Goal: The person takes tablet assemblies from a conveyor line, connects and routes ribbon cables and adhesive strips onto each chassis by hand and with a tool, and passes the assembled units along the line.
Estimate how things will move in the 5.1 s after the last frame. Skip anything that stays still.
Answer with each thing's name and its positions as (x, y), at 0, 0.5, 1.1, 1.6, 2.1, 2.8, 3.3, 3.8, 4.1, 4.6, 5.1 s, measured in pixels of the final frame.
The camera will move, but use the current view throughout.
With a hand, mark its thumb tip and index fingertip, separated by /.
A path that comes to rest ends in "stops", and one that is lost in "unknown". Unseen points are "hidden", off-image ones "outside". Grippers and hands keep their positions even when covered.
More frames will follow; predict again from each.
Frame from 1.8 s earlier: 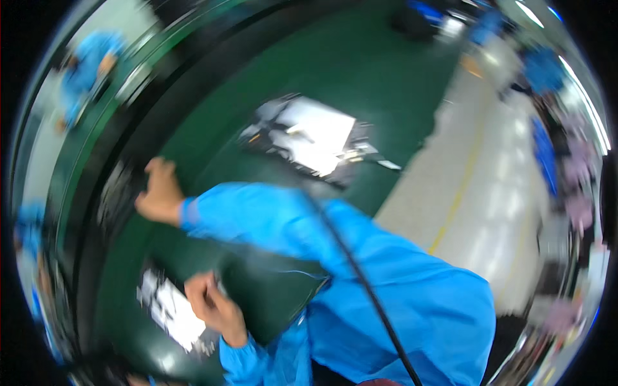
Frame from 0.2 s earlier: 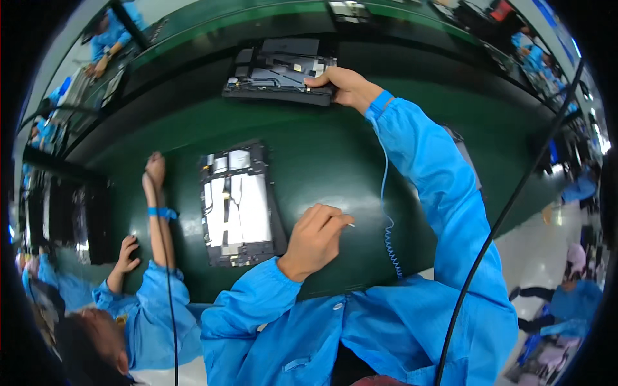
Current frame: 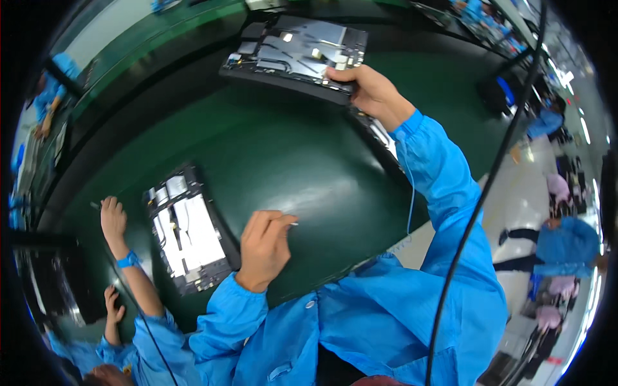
tablet chassis with ribbon cables: (295, 56) (440, 102) (441, 124) stops
tablet chassis with ribbon cables: (380, 138) (380, 138) (380, 138) (396, 137) (403, 134) (299, 224) (308, 224) (301, 205) (290, 205) stops
small adhesive backing scrap: (294, 224) (280, 219) (260, 211) (293, 202) (366, 174) hidden hidden hidden hidden hidden hidden
left hand: (283, 227)/(292, 220) (272, 218)/(280, 213) (255, 206)/(254, 202) (291, 195)/(290, 193) (358, 172)/(360, 167) (385, 122)/(380, 119) (382, 108)/(378, 103) (269, 158)/(269, 156) (269, 213)/(274, 206) (309, 252)/(310, 236) (313, 245)/(309, 234)
right hand: (324, 72)/(321, 66) (467, 127)/(467, 122) (466, 147)/(465, 159) (407, 153)/(431, 127) (418, 139)/(419, 133) (329, 209)/(333, 184) (344, 217)/(352, 185) (320, 196)/(309, 179) (302, 196)/(291, 154) (359, 251)/(356, 254) (347, 243)/(350, 244)

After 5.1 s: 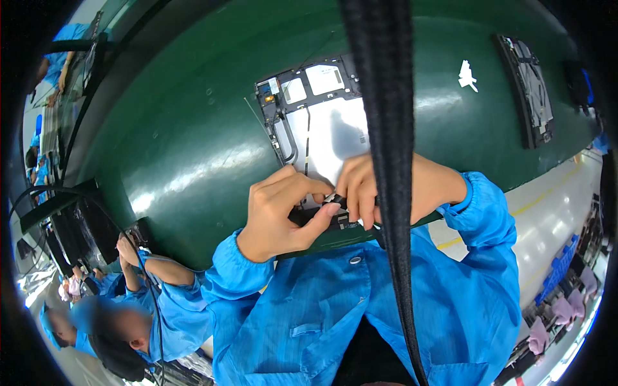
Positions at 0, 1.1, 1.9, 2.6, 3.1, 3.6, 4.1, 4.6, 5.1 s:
white adhesive backing piece: (331, 198) (402, 99) hidden hidden hidden hidden hidden hidden hidden
left hand: (329, 207)/(326, 194) (404, 85)/(395, 85) (323, 36)/(335, 26) (297, 231)/(316, 207) (293, 209)/(318, 188) (278, 195)/(299, 175) (294, 203)/(311, 189) (334, 206)/(348, 196) (342, 213)/(350, 200)
right hand: (369, 218)/(371, 224) (356, 223)/(354, 229) (353, 211)/(355, 222) (315, 175)/(304, 167) (316, 162)/(301, 146) (386, 181)/(343, 188) (364, 218)/(349, 213) (375, 217)/(375, 212) (365, 213)/(364, 212)

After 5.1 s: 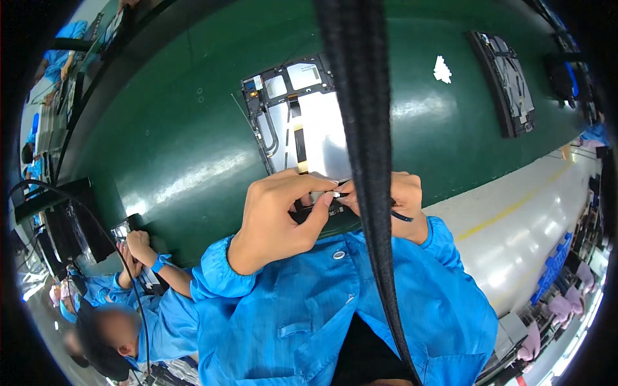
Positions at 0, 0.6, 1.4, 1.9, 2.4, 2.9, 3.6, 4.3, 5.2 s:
left hand: (327, 199)/(334, 185) (321, 198)/(320, 194) (420, 77)/(414, 72) (385, 31)/(399, 17) (305, 220)/(327, 201) (306, 218)/(331, 191) (309, 212)/(334, 182) (301, 187)/(331, 158) (348, 241)/(346, 216)
right hand: (349, 199)/(348, 197) (344, 204)/(343, 201) (352, 206)/(345, 201) (346, 195)/(340, 189) (332, 168)/(323, 150) (327, 162)/(326, 143) (333, 153)/(326, 133) (355, 112)/(356, 90) (364, 105)/(364, 88)

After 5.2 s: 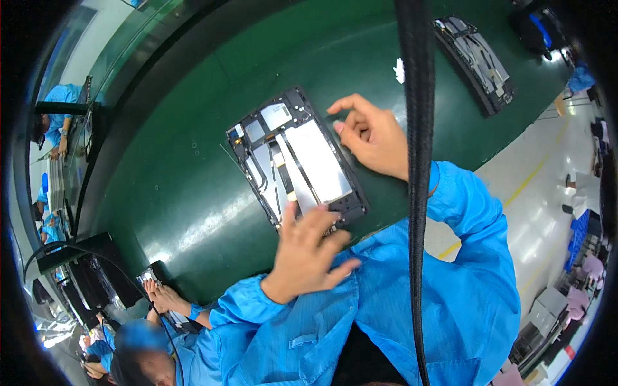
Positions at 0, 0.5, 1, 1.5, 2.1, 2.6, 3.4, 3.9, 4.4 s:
tablet chassis with ribbon cables: (474, 64) (474, 64) (474, 64) (457, 73) (455, 104) (332, 150) (332, 144) stops
tablet chassis with ribbon cables: (295, 162) (275, 160) (211, 148) stops
left hand: (350, 258)/(342, 235) (324, 220)/(341, 208) (249, 173)/(257, 157) (362, 176)/(373, 162) (426, 172)/(414, 121) (319, 195)/(288, 158) (326, 198)/(335, 188) (337, 207)/(345, 185) (326, 199)/(331, 185)
right hand: (336, 129)/(332, 113) (333, 146)/(320, 117) (475, 54)/(473, 42) (491, 75)/(495, 84) (486, 126)/(476, 130) (378, 153)/(387, 135) (359, 222)/(353, 216) (360, 217)/(362, 212) (358, 207)/(345, 191)

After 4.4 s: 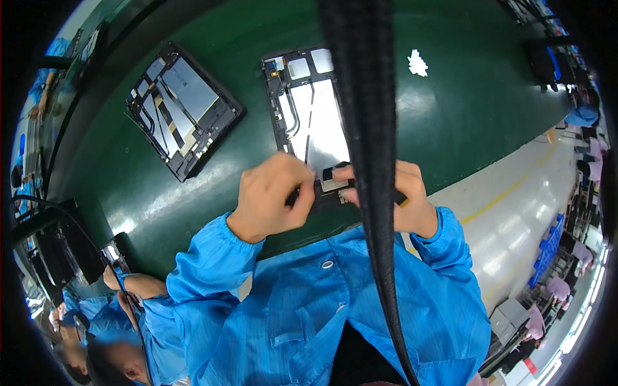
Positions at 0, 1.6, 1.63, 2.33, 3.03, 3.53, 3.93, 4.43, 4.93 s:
white adhesive backing strip: hidden hidden hidden (370, 199) (370, 202) (360, 198) (357, 173) hidden hidden
left hand: (310, 181)/(320, 166) (325, 199)/(356, 177) (327, 201)/(358, 179) (328, 209)/(361, 194) (349, 212)/(362, 195) (348, 202)/(355, 191) (355, 165)/(356, 162) (410, 57)/(410, 53) (333, 127)/(370, 128)
right hand: (349, 194)/(338, 174) (370, 146)/(365, 125) (370, 149)/(363, 132) (378, 216)/(392, 203) (373, 212)/(384, 211) (370, 205)/(373, 210) (361, 213)/(369, 215) (351, 221)/(360, 223) (383, 215)/(371, 206)

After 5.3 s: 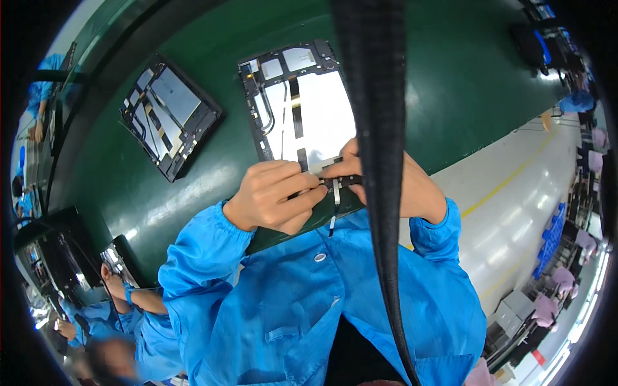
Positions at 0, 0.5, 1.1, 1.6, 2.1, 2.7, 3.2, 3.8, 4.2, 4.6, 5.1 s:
tablet chassis with ribbon cables: (306, 116) (306, 116) (306, 116) (306, 116) (306, 116) (306, 116) (306, 116) (297, 120) (285, 103) stops
left hand: (300, 203)/(320, 188) (307, 207)/(329, 193) (307, 199)/(335, 173) (307, 190)/(329, 164) (304, 183)/(327, 159) (295, 147)/(320, 120) (320, 206)/(344, 184) (303, 197)/(318, 170) (291, 177)/(306, 146) (306, 188)/(334, 171) (301, 184)/(325, 169)
right hand: (356, 187)/(331, 171) (339, 168)/(330, 158) (326, 143)/(325, 135) (325, 142)/(326, 136) (329, 135)/(321, 115) (363, 101)/(364, 77) (362, 103)/(362, 78) (345, 109)/(346, 82) (343, 109)/(343, 81) (418, 39)/(425, 23) outside

